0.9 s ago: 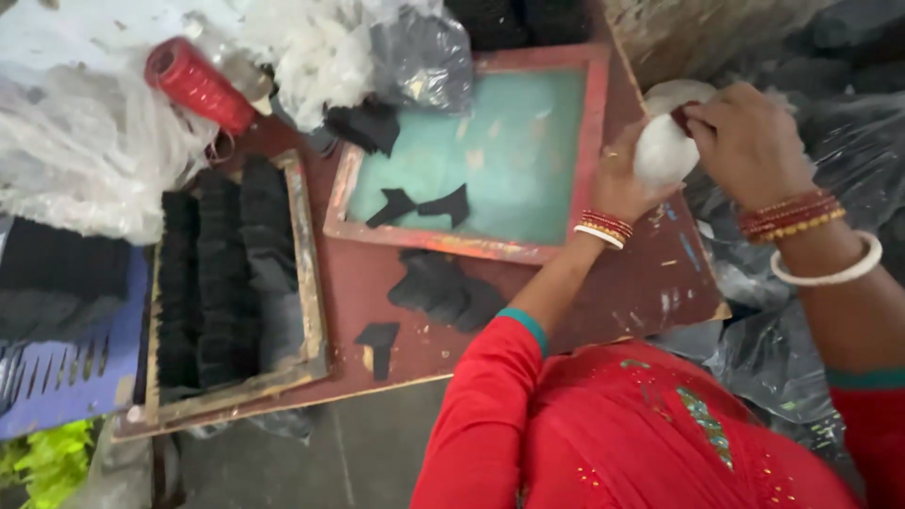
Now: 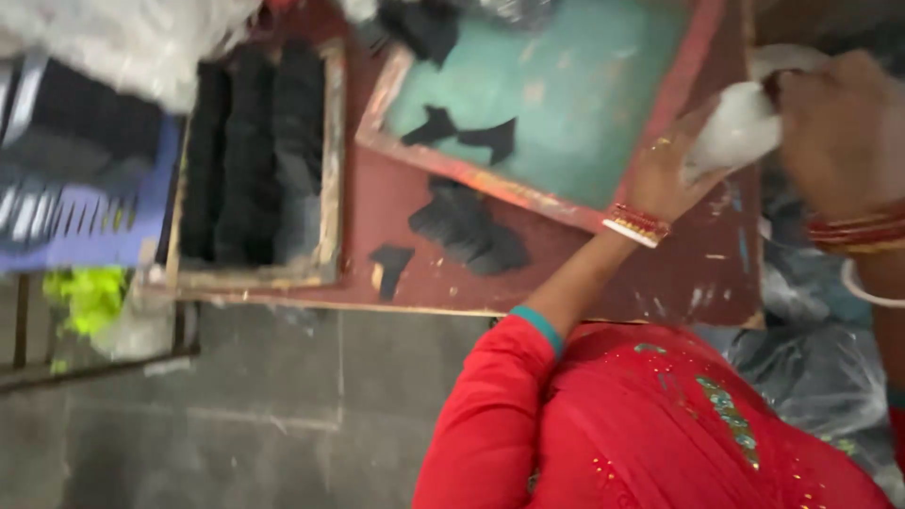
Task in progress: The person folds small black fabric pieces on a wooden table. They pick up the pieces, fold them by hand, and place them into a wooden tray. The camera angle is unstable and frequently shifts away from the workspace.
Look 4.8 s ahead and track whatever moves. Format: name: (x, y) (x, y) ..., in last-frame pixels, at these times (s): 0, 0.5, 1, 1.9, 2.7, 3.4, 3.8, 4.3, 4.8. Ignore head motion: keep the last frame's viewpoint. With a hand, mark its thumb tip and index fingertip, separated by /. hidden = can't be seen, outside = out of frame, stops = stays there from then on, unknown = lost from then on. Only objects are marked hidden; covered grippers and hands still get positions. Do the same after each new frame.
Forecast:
white plastic bottle: (734, 130) (550, 199) stops
small dark red applicator: (772, 89) (617, 179) (513, 239) (590, 238) (604, 238) (578, 238) (564, 238) (587, 238) (587, 236)
black fabric piece: (502, 252) (496, 244) (473, 235) (370, 243) (368, 253) (368, 253) (368, 253) hidden hidden
black fabric piece: hidden hidden hidden (520, 248) (520, 248) (527, 221) (530, 225) (388, 219) (403, 234)
left hand: (731, 166)/(713, 100) (502, 263)/(491, 242) (503, 253)/(491, 234) (404, 240)/(379, 238) (444, 195)/(440, 199) (540, 248)/(530, 229) (537, 250)/(526, 230) (404, 232)/(381, 230) (416, 253)/(393, 241)
right hand: (797, 109)/(800, 99) (697, 163)/(686, 154) (526, 250)/(511, 241) (601, 239)/(597, 232) (616, 241)/(613, 233) (546, 231)/(542, 227) (576, 242)/(567, 234) (599, 243)/(594, 236) (598, 240)/(595, 234)

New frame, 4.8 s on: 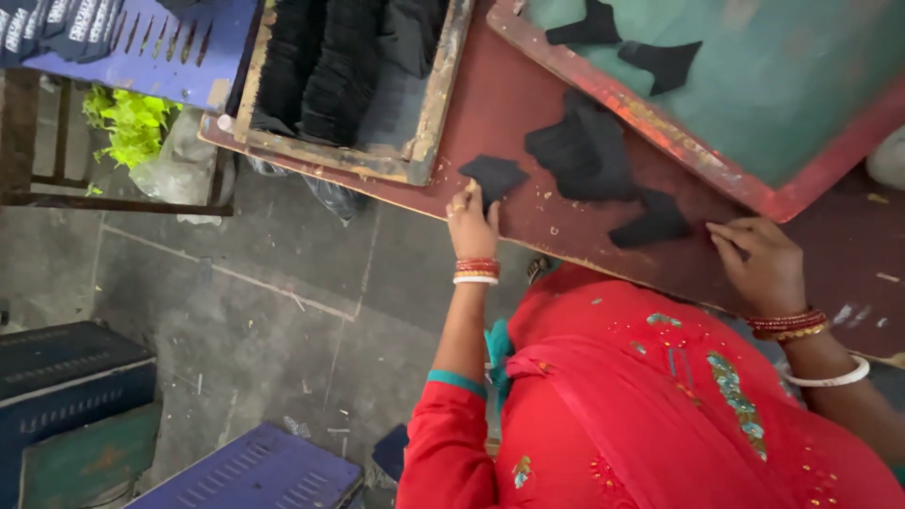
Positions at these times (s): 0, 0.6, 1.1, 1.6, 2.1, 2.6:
small dark red applicator: (704, 228) (698, 225) (692, 223) (685, 226) (685, 235) (686, 245)
black fabric piece: (492, 177) (479, 161) (479, 161) hidden hidden hidden
black fabric piece: (655, 221) (656, 200) (573, 204) (476, 160) (476, 160) hidden
black fabric piece: hidden hidden (648, 212) (648, 212) (650, 203) (476, 167)
left hand: (496, 201)/(475, 182) (644, 233)/(638, 211) (579, 215)/(563, 196) (559, 200)/(543, 183) (638, 234)/(628, 207) (483, 191)/(457, 176)
right hand: (716, 236)/(715, 227) (662, 213)/(657, 205) (707, 234)/(701, 223) (699, 233)/(694, 220) (666, 229)/(656, 220) (697, 252)/(693, 240)

